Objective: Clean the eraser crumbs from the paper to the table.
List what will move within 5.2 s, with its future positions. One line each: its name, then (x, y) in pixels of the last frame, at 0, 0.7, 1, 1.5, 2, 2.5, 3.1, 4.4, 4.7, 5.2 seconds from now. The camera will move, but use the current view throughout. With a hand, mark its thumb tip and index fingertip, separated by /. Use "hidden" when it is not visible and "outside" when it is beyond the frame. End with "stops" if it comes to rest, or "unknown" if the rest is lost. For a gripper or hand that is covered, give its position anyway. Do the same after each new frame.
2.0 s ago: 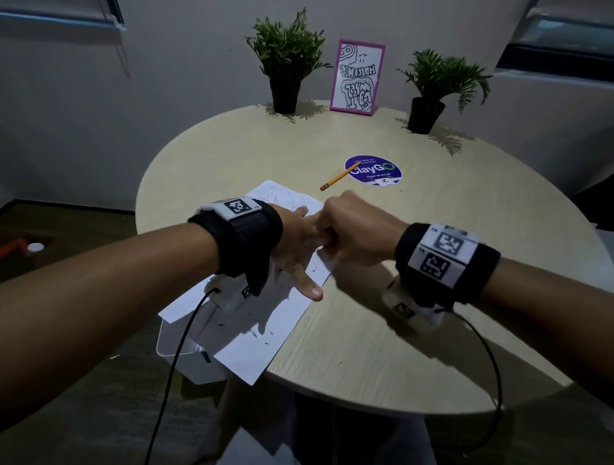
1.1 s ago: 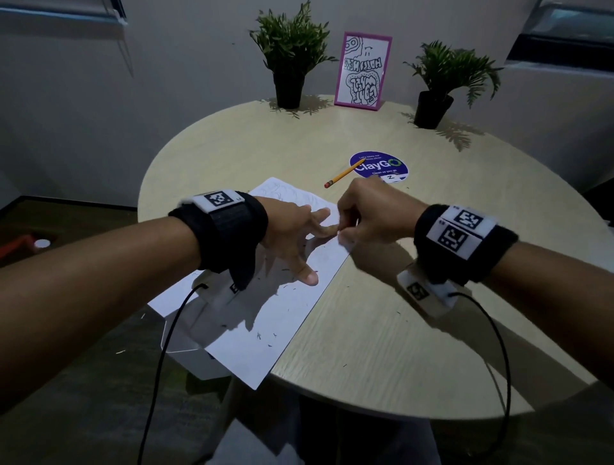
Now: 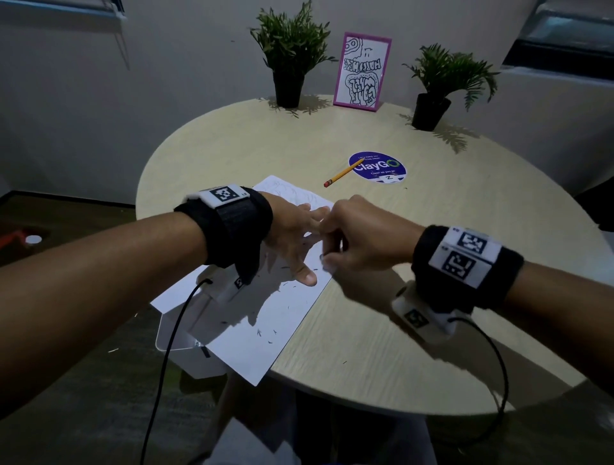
white paper sheet: (257, 277) (257, 277) (257, 277) (257, 277) (257, 277) (266, 273) stops
small white eraser: hidden hidden hidden hidden hidden (336, 256) (330, 240) (334, 238) (335, 246) hidden
left hand: (315, 284)/(333, 251) (317, 289)/(330, 254) (313, 284)/(335, 225) (312, 282)/(315, 261) (313, 278)/(315, 246) (337, 275)/(330, 240) (335, 241)/(329, 228) (339, 240)/(333, 230) (336, 244)/(335, 238) (329, 224)/(329, 223)
right hand: (331, 263)/(334, 264) (329, 257)/(328, 256) (338, 233)/(343, 234) (318, 261)/(324, 256) (313, 248)/(313, 248) (338, 280)/(353, 244) (335, 275)/(347, 235) (336, 272)/(355, 239) (333, 275)/(353, 240) (339, 273)/(354, 238)

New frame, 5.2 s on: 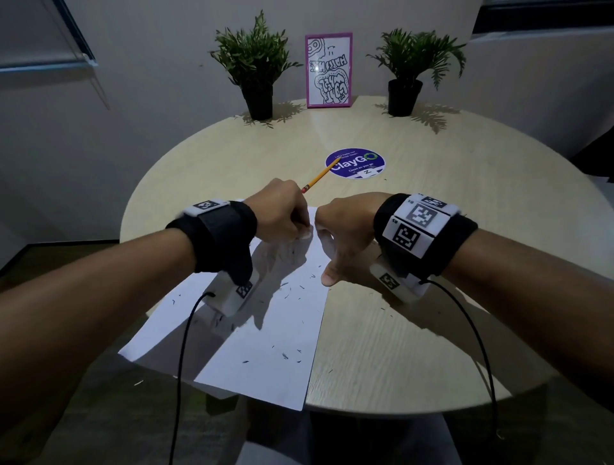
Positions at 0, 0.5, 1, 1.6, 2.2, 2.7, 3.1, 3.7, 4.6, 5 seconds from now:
left hand: (306, 231)/(307, 230) (304, 237)/(301, 242) (294, 234)/(295, 237) (304, 244)/(300, 234) (293, 240)/(298, 234) (307, 250)/(307, 242) (301, 241)/(305, 233) (305, 262)/(309, 256) (291, 245)/(296, 239) (295, 238)/(296, 239)
right hand: (322, 278)/(331, 241) (315, 280)/(320, 244) (317, 283)/(328, 245) (310, 285)/(316, 242) (311, 284)/(311, 244) (312, 284)/(314, 252) (312, 282)/(314, 244) (312, 286)/(314, 254) (307, 293)/(313, 251) (307, 294)/(304, 250)

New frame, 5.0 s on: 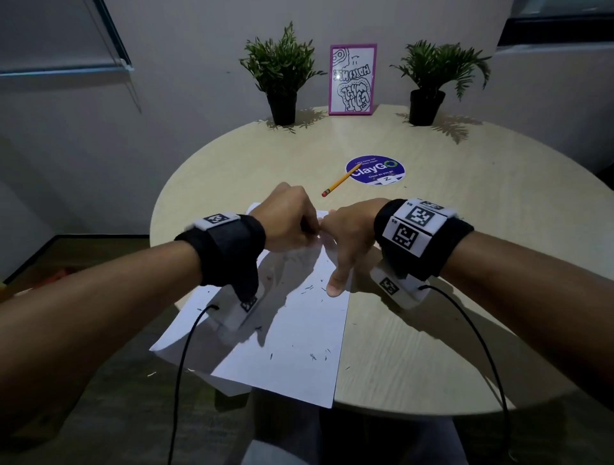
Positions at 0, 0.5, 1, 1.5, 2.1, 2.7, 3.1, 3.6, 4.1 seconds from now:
small white eraser: hidden (321, 251) (317, 252) hidden hidden (305, 264) (308, 244) hidden hidden
left hand: (316, 239)/(316, 240) (323, 253)/(324, 245) (319, 253)/(320, 244) (307, 234)/(310, 228) (301, 239)/(304, 236) (305, 262)/(305, 258) (305, 244)/(310, 238) (301, 243)/(309, 239) (301, 238)/(309, 233)
right hand: (325, 293)/(323, 251) (324, 295)/(322, 254) (323, 298)/(328, 254) (325, 293)/(334, 251) (325, 294)/(337, 255) (324, 286)/(314, 234) (324, 282)/(320, 240) (322, 282)/(323, 243) (325, 279)/(318, 237)

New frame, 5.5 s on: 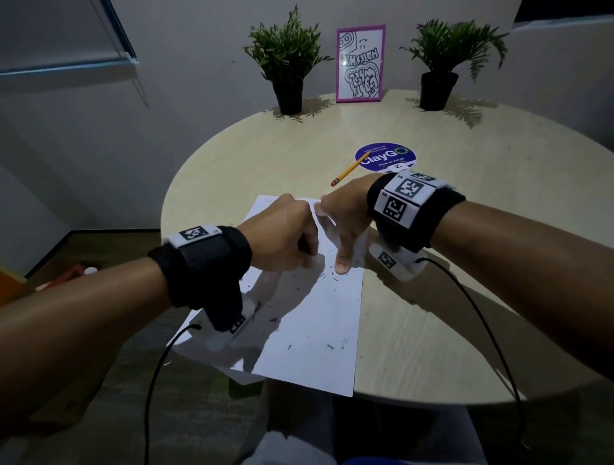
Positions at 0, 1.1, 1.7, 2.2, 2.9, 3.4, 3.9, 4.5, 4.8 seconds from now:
left hand: (306, 257)/(312, 256) (310, 255)/(313, 257) (308, 247)/(311, 246) (294, 224)/(300, 221) (296, 246)/(303, 245) (298, 238)/(303, 239) (299, 236)/(304, 237) (291, 220)/(292, 220) (296, 234)/(295, 235)
right hand: (335, 272)/(336, 235) (332, 272)/(334, 235) (337, 274)/(340, 239) (337, 275)/(298, 217) (329, 277)/(323, 232) (328, 279)/(320, 229) (330, 276)/(317, 226) (319, 275)/(319, 223) (320, 282)/(317, 224)

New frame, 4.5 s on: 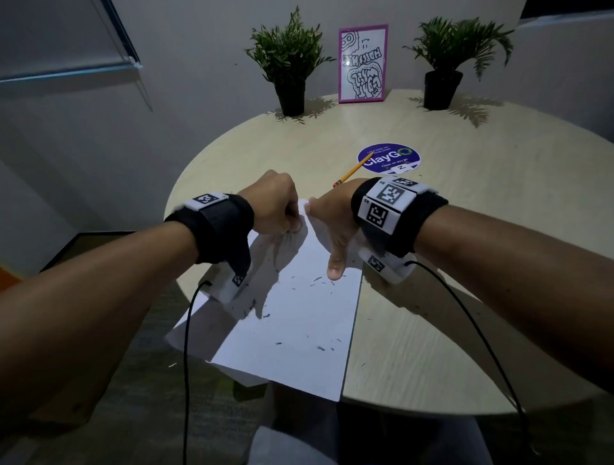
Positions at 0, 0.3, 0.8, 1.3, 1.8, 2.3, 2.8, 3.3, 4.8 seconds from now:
small white eraser: hidden hidden hidden hidden (302, 247) (313, 264) (303, 251) (304, 255) hidden
left hand: (292, 223)/(293, 223) (298, 237)/(296, 239) (296, 234)/(295, 236) (297, 237)/(299, 237) (302, 243)/(301, 241) (309, 256)/(306, 256) (299, 243)/(297, 246) (301, 245)/(296, 248) (298, 238)/(290, 243)

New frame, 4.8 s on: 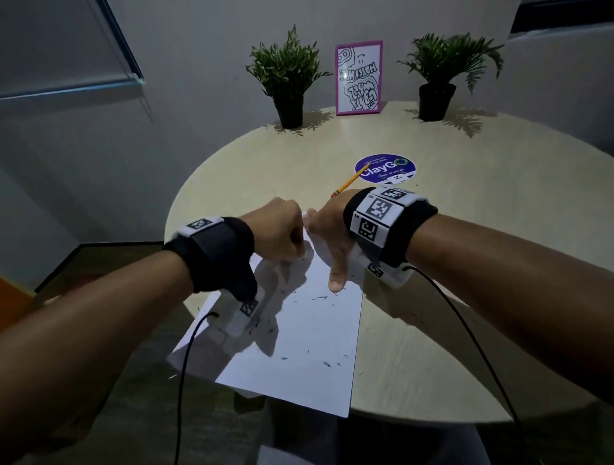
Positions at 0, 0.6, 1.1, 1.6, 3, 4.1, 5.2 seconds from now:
small white eraser: hidden hidden hidden (288, 262) hidden (274, 247) (283, 253)
left hand: (297, 248)/(288, 253) (290, 245)/(273, 248) (283, 255)/(273, 262) (285, 253)/(287, 261) (290, 239)/(280, 244) (273, 241)/(266, 243) (283, 251)/(283, 246)
right hand: (324, 299)/(315, 230) (325, 293)/(317, 231) (325, 291)/(317, 225) (323, 285)/(290, 234) (317, 282)/(305, 235) stops

